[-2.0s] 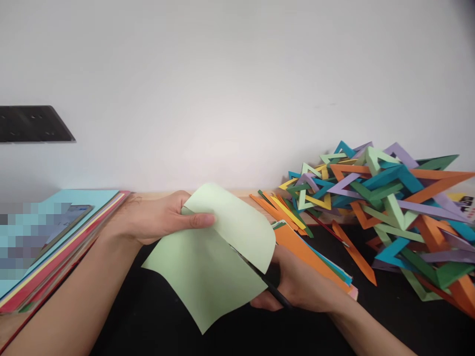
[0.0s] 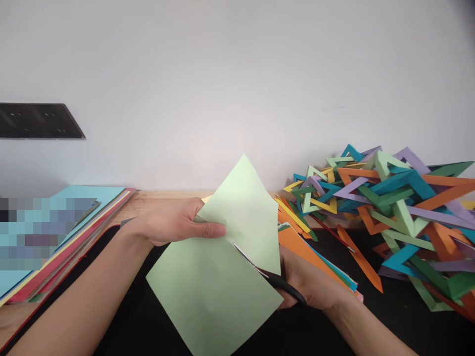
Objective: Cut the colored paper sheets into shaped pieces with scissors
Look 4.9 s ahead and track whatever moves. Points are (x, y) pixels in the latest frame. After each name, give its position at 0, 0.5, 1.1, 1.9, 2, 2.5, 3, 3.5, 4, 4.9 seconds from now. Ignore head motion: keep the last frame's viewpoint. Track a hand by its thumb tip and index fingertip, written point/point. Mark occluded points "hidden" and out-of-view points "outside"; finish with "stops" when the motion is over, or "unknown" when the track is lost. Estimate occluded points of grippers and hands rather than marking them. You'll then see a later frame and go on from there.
black-handled scissors: (272, 278) (271, 278) (271, 277) (269, 278) (269, 278) (269, 280) (268, 278) (268, 277) (269, 272) (305, 221)
light green paper piece: (246, 213) (246, 213) (246, 213) (252, 212) (252, 212) (251, 214) (251, 214) (251, 214) (249, 201) (252, 183)
light green paper piece: (210, 293) (210, 292) (209, 292) (209, 293) (209, 293) (209, 295) (211, 295) (210, 294) (210, 291) (221, 293)
left hand: (229, 233)/(243, 227) (229, 231)/(243, 229) (229, 231)/(243, 229) (231, 234)/(241, 235) (231, 233)/(238, 238) (234, 236)/(240, 239) (233, 235)/(238, 240) (233, 234)/(240, 240) (232, 220)/(241, 225) (262, 236)/(276, 228)
right hand: (266, 309)/(253, 284) (270, 312)/(254, 282) (271, 310)/(257, 286) (261, 306)/(239, 259) (260, 306)/(239, 262) (255, 302)/(234, 238) (254, 301)/(233, 242) (259, 303)/(236, 250) (253, 289)/(241, 259) (290, 206)/(281, 199)

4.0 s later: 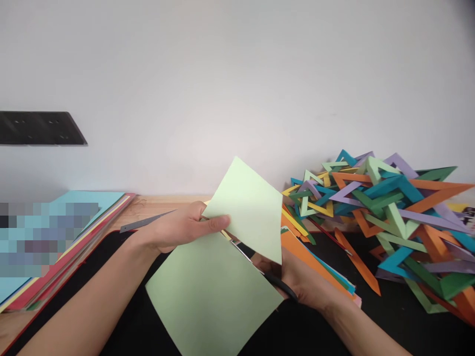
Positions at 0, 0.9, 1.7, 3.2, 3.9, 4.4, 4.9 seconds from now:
black-handled scissors: (267, 275) (301, 224) (271, 216) (246, 240) (247, 255) stops
light green paper piece: (247, 206) (250, 188) (200, 203) (190, 212) (197, 218) stops
light green paper piece: (210, 295) (221, 296) stops
left hand: (231, 224)/(240, 229) (260, 239)/(274, 231) (190, 212)/(202, 206) (179, 210)/(180, 205) (187, 219)/(186, 212) stops
right hand: (252, 292)/(240, 263) (287, 210)/(279, 203) (258, 211)/(254, 207) (225, 238)/(226, 239) (222, 253)/(232, 246) (224, 250)/(226, 245) (223, 257)/(227, 244)

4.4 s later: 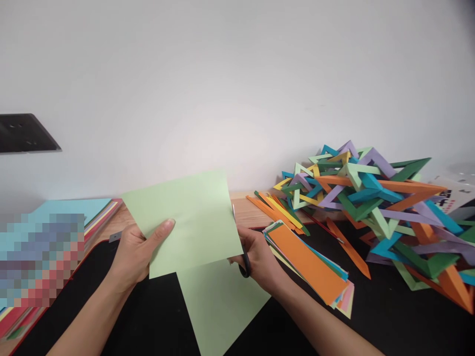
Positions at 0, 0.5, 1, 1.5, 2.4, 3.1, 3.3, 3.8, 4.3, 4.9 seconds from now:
black-handled scissors: (244, 257) (245, 256) (246, 257) (246, 257) (249, 258) (264, 219) (256, 225) (285, 200) (285, 207) (260, 218)
light green paper piece: (188, 222) (189, 224) (189, 224) (191, 226) (194, 230) (194, 228) (194, 229) (261, 208) (271, 208) (288, 206)
light green paper piece: (219, 302) (219, 302) (219, 302) (219, 302) (219, 302) (219, 302) (219, 302) (219, 302) (222, 292) (212, 229)
left hand: (177, 223)/(175, 215) (176, 224)/(176, 218) (175, 225)/(176, 218) (177, 224)/(179, 220) (182, 227)/(185, 226) (182, 228)/(185, 226) (184, 228)/(188, 228) (207, 270)/(194, 250) (198, 265)/(182, 262) (173, 228)/(184, 212)
right hand: (220, 256)/(222, 249) (219, 264)/(223, 248) (233, 260)/(224, 250) (230, 258)/(225, 249) (223, 251)/(223, 245) (246, 215)/(247, 214) (237, 225)/(240, 219) (288, 212)/(286, 197) (289, 210)/(289, 194) (238, 226)/(247, 218)

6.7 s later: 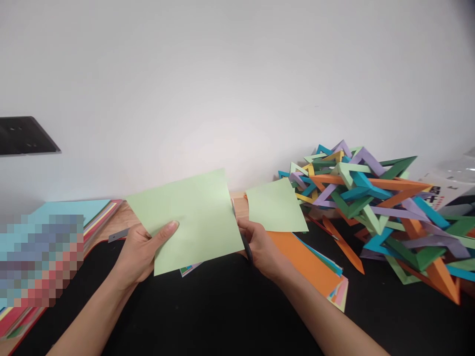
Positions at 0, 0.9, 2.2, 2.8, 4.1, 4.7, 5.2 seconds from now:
black-handled scissors: (244, 240) (245, 240) (246, 241) (247, 241) (280, 202) (286, 200) (277, 203)
light green paper piece: (190, 221) (193, 221) (195, 223) (195, 224) (254, 201) (266, 198) (247, 205)
left hand: (178, 225)/(181, 217) (180, 225)/(182, 218) (180, 226)/(183, 220) (182, 227)/(186, 223) (198, 238)/(188, 211) (200, 259)/(197, 229) (192, 240)/(195, 250)
right hand: (222, 254)/(224, 238) (226, 252)/(232, 241) (233, 246)/(233, 240) (223, 248)/(225, 237) (274, 205)/(275, 197) (288, 209)/(290, 195) (270, 199)/(274, 195)

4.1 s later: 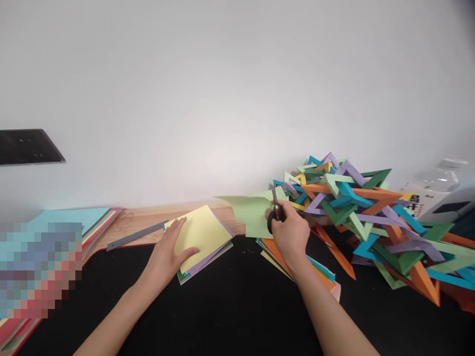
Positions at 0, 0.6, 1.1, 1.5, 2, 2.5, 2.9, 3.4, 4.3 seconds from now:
black-handled scissors: (275, 210) (281, 208) (273, 211) (252, 228) (266, 217) (267, 218) (257, 223) (252, 226) (249, 246)
light green paper piece: (250, 210) (261, 206) (245, 226) stops
yellow paper sheet: (200, 235) (200, 236) (192, 229) (214, 234) (220, 241) (226, 248) (215, 271) (211, 269) (179, 272)
left hand: (197, 245)/(188, 218) (198, 266)/(196, 237) (192, 247)/(194, 257) (195, 247)/(185, 256) (196, 261)/(191, 274) (182, 292)/(194, 278) (172, 231)/(199, 226) (197, 243)/(204, 233) (176, 232)/(183, 222)
right hand: (270, 212)/(270, 205) (283, 216)/(285, 204) (266, 207)/(269, 204) (238, 218)/(240, 226) (254, 208)/(256, 213) (253, 212)/(256, 212) (240, 222)/(247, 219) (234, 229)/(242, 225) (242, 262)/(239, 253)

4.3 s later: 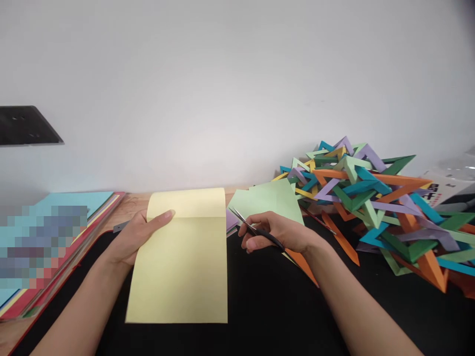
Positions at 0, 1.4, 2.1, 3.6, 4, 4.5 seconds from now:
black-handled scissors: (255, 230) (262, 261) stops
yellow paper sheet: (183, 253) (182, 272) (181, 275) (182, 277) stops
left hand: (179, 215)/(187, 206) (188, 229)/(191, 230) (188, 230)/(192, 229) (190, 232)/(196, 226) stops
right hand: (247, 246)/(243, 237) (258, 290)/(245, 274) (258, 291)/(245, 275) stops

